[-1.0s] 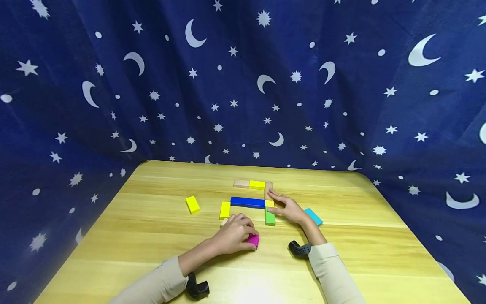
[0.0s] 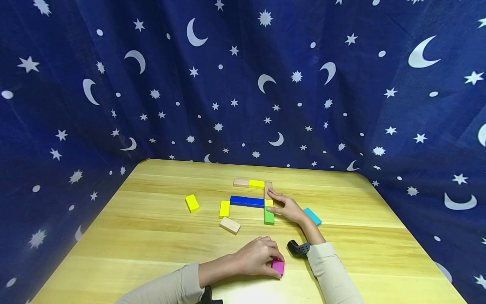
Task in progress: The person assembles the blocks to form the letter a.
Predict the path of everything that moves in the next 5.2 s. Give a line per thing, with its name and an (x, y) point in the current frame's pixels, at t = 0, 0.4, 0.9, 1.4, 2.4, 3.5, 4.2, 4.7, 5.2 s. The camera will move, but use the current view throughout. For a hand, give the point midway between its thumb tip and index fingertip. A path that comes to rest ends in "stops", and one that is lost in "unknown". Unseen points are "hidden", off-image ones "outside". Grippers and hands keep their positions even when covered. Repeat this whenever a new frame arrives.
yellow rectangular block: (192, 203) (192, 203) (192, 203) (192, 203) (201, 205) (253, 228) stops
left hand: (289, 275) (266, 232) (204, 195) (197, 203) (203, 208) (257, 232) stops

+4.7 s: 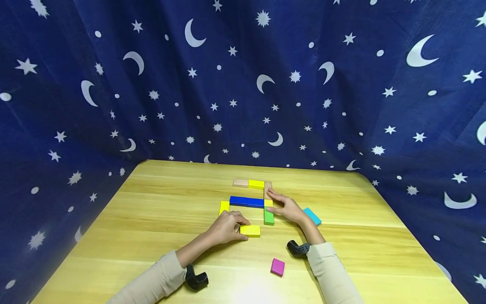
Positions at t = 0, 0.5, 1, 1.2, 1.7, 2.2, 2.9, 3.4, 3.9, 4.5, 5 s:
left hand: (255, 235) (255, 234) (255, 234) (255, 233) (254, 230) (233, 197) (237, 210) stops

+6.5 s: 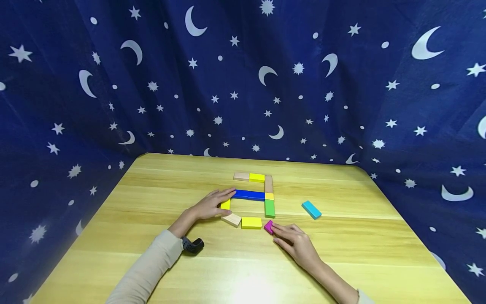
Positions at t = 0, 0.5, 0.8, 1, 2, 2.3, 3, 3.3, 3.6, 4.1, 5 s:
light blue rectangular block: (311, 209) (311, 209) (311, 209) (311, 209) (311, 209) (311, 209) (310, 210) (294, 216) (288, 220) stops
right hand: (279, 236) (276, 233) (276, 232) (276, 232) (287, 221) (309, 208) (316, 211) (300, 218) (293, 223) (291, 224) (293, 219)

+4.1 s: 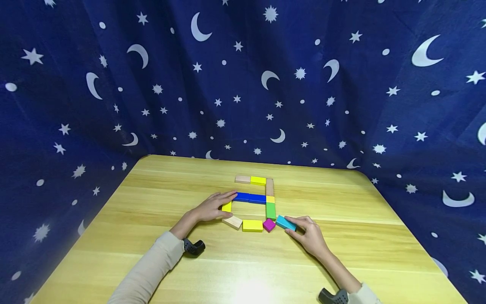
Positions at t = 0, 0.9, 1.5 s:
left hand: (239, 206) (238, 198) (205, 158)
right hand: (292, 227) (294, 222) (309, 182)

